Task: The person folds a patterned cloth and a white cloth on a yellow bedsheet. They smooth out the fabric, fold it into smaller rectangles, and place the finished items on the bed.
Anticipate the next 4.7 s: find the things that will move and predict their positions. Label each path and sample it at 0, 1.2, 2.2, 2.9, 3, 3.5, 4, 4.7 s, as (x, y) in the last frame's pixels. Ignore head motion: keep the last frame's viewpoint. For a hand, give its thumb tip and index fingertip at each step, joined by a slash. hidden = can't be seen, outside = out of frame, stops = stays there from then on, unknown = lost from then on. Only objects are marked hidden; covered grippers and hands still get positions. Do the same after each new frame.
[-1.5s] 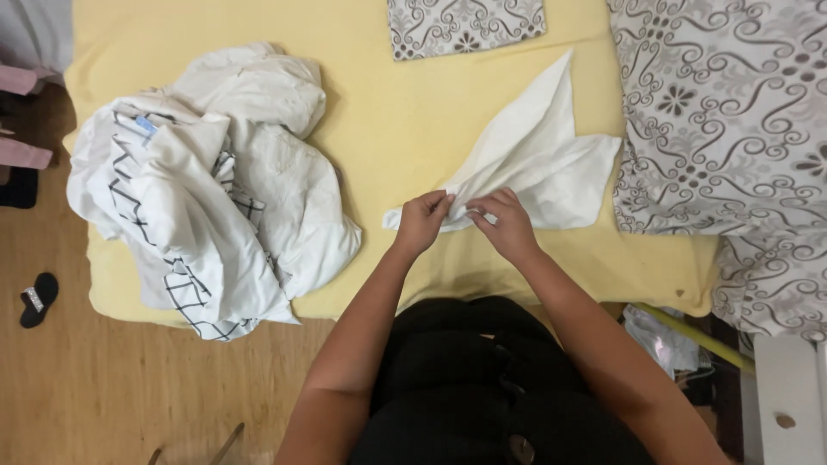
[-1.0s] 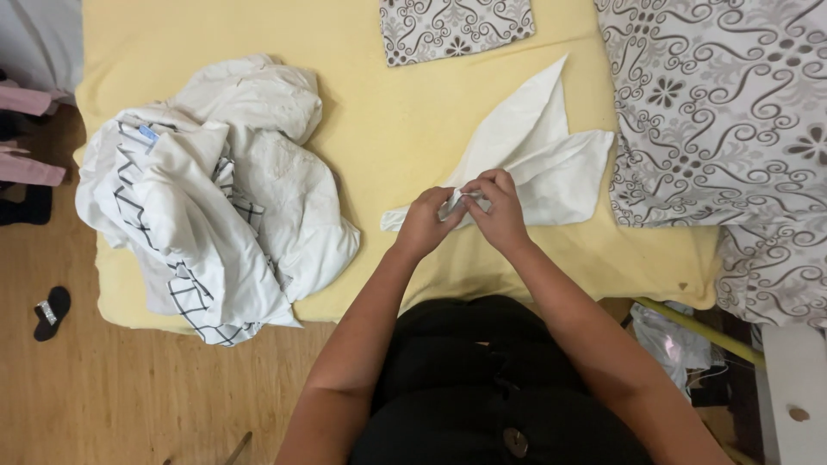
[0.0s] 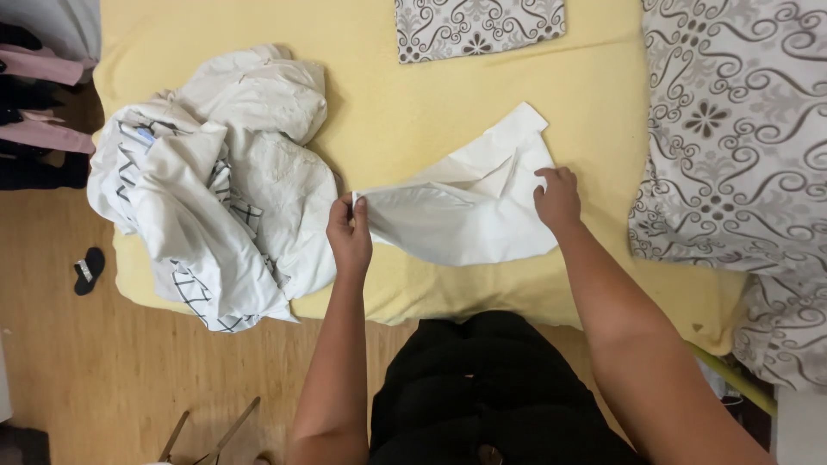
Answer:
white cloth: (465, 207) (466, 183) (503, 87) (517, 95) (522, 89) (498, 175) (488, 182) (465, 175)
left hand: (362, 200)/(362, 199) (356, 157)/(355, 153) (327, 50)/(338, 41) (315, 75)/(332, 60) (310, 96)/(325, 86) (388, 211)/(389, 218) (397, 236)/(391, 219) (506, 200)/(518, 157)
right hand: (539, 189)/(537, 175) (567, 122)/(570, 116) (735, 152)/(730, 141) (728, 140)/(741, 126) (723, 147)/(746, 130) (607, 253)/(613, 240) (603, 237)/(599, 230) (578, 131)/(575, 146)

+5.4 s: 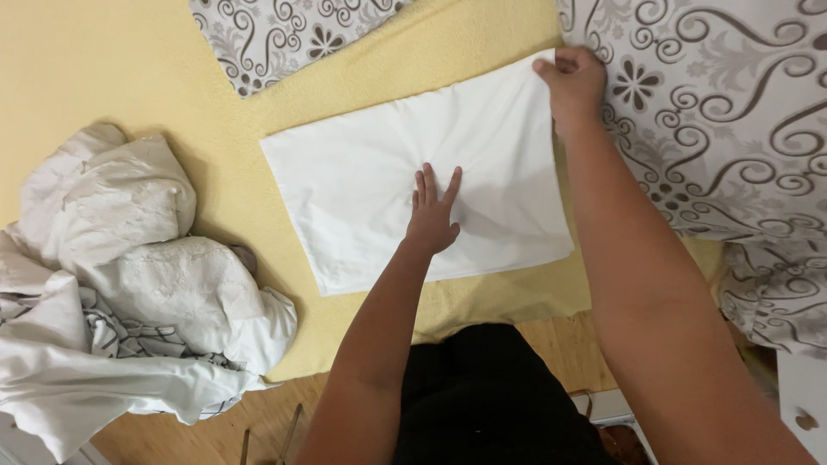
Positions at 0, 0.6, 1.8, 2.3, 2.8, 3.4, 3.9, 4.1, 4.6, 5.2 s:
white cloth: (416, 178) (416, 185) (430, 186) (413, 186) (415, 184) (420, 209) (420, 209) (420, 209) (419, 200) (377, 221)
left hand: (451, 227)/(458, 169) (436, 200)/(433, 157) (402, 272)/(387, 246) (396, 277)/(388, 245) (340, 275)/(332, 254) (404, 207)/(390, 168) (404, 205)/(372, 146) (396, 208)/(360, 159) (420, 267)/(401, 233) (420, 269)/(406, 248)
right hand: (530, 76)/(544, 64) (537, 175)/(549, 169) (532, 197)/(537, 165) (530, 232)/(548, 210) (487, 256)/(476, 241) (426, 196)/(410, 166) (471, 154)/(495, 112) (504, 165)/(543, 132) (530, 184)/(538, 164) (420, 218)/(431, 150)

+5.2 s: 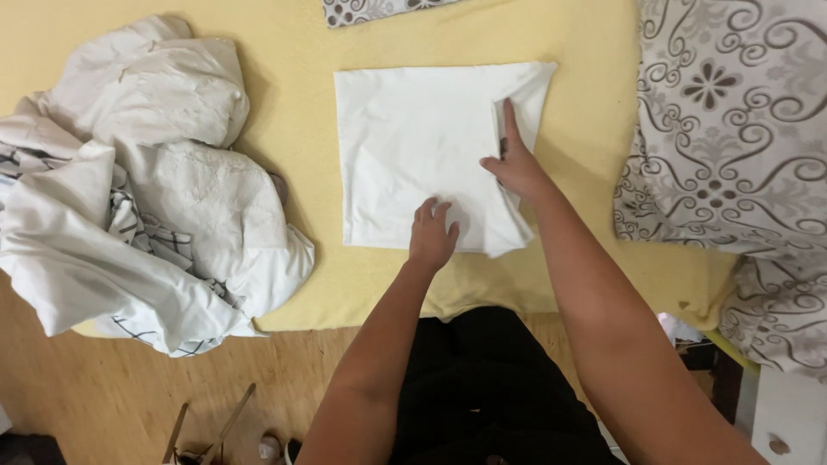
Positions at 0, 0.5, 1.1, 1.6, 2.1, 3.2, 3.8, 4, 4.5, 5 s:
white cloth: (442, 155) (422, 158) (412, 139) (415, 139) (410, 151) (408, 165) (403, 157) (386, 154) (388, 142) (377, 125)
left hand: (456, 225)/(447, 203) (470, 224)/(441, 198) (431, 203)/(431, 198) (430, 205)/(427, 200) (429, 216)/(420, 211) (416, 223)/(404, 215) (408, 230)/(411, 198) (404, 216)/(403, 192) (342, 203)/(364, 197) (354, 201)/(359, 196)
right hand: (481, 164)/(509, 99) (445, 174)/(468, 117) (449, 228)/(457, 196) (464, 236)/(453, 214) (458, 223)/(453, 211) (489, 162)/(497, 145) (448, 177)/(468, 126) (419, 169)/(438, 106) (348, 171)/(359, 111) (351, 171)/(367, 126)

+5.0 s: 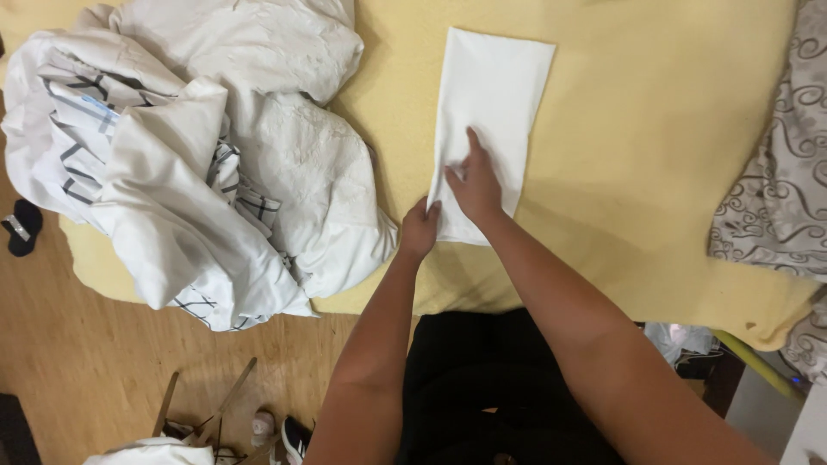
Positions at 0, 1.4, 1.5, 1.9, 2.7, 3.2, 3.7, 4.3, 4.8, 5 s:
white cloth: (488, 129) (527, 179) (532, 172) (613, 191) (585, 184) (567, 193) (595, 179) (646, 170) stops
left hand: (437, 204)/(438, 199) (465, 184)/(469, 184) (481, 178)/(474, 164) (617, 186)/(615, 126) (496, 222)/(489, 199) (469, 177)/(451, 153) (486, 160)/(482, 152) (522, 198)/(524, 169) (527, 222)/(511, 169) (522, 216)/(501, 164)
right hand: (448, 173)/(475, 128) (520, 201)/(501, 188) (529, 197)/(509, 184) (635, 189)/(594, 166) (633, 238)/(637, 229) (626, 203)/(626, 185) (602, 214)/(597, 193) (567, 225)/(571, 196) (591, 221)/(599, 191) (609, 205)/(632, 175)

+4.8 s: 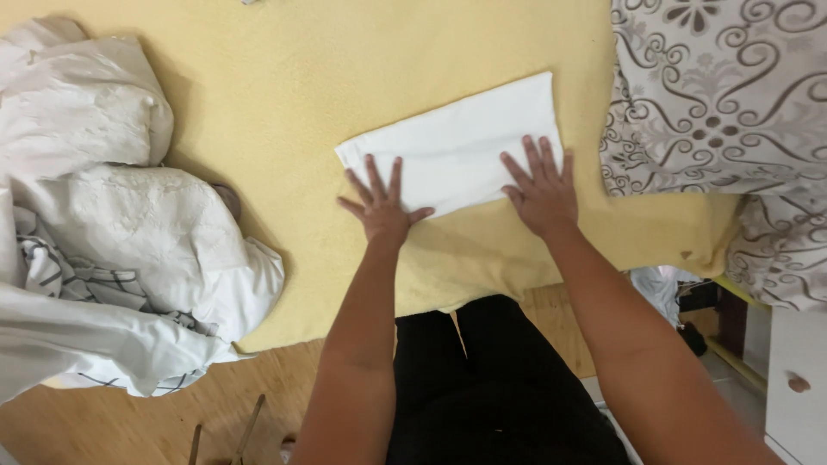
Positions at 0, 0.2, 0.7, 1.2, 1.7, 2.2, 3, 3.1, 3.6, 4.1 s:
white cloth: (455, 147) (455, 147) (455, 147) (438, 160) (394, 86) outside outside stops
left hand: (434, 211)/(401, 159) (429, 205)/(389, 156) (432, 188)/(409, 141) (384, 192)/(354, 195) (330, 129)/(323, 117) outside (377, 114)/(333, 60) (397, 133)/(358, 76) (410, 206)/(364, 150) (341, 300)/(284, 272)
right hand: (499, 191)/(499, 156) (513, 169)/(527, 129) (475, 145)/(478, 104) (527, 147)/(541, 125) (525, 67)/(518, 56) outside (431, 78)/(417, 33) (432, 108)/(417, 60) (425, 190)/(401, 143) (346, 290)/(310, 262)

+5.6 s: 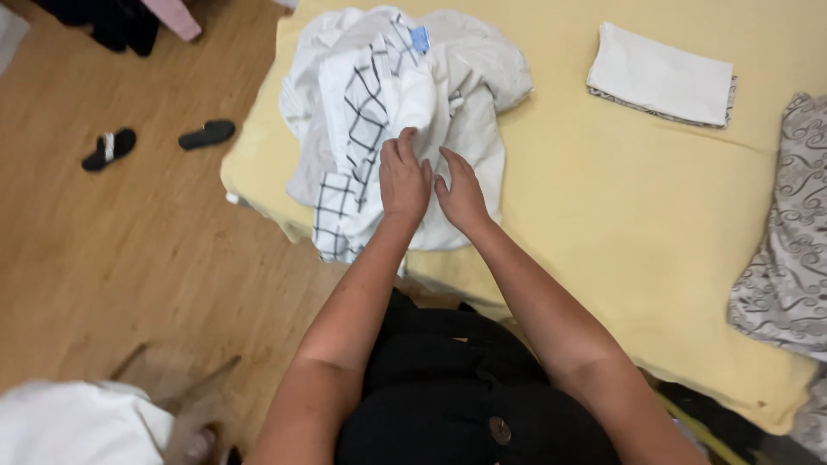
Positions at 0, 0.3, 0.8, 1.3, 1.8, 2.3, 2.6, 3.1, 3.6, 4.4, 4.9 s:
white cloth: (420, 123) (430, 106) (565, 129) (564, 300) (676, 326) (797, 354) (797, 307) (738, 228) (824, 221) (799, 222) outside
left hand: (424, 165)/(412, 129) (432, 140)/(426, 120) (514, 113)/(531, 108) (617, 276)/(612, 259) (654, 248)/(653, 262) outside/(826, 317) outside (681, 138)/(681, 152) (738, 128)/(726, 129) (725, 264)/(732, 260) (745, 220)/(760, 209)
right hand: (438, 178)/(444, 147) (431, 155)/(447, 131) (539, 187)/(544, 176) (630, 271)/(617, 274) (756, 357)/(745, 348) (771, 327)/(821, 337) (770, 318)/(790, 312) (798, 316)/(787, 303) outside (733, 275)/(734, 257) outside

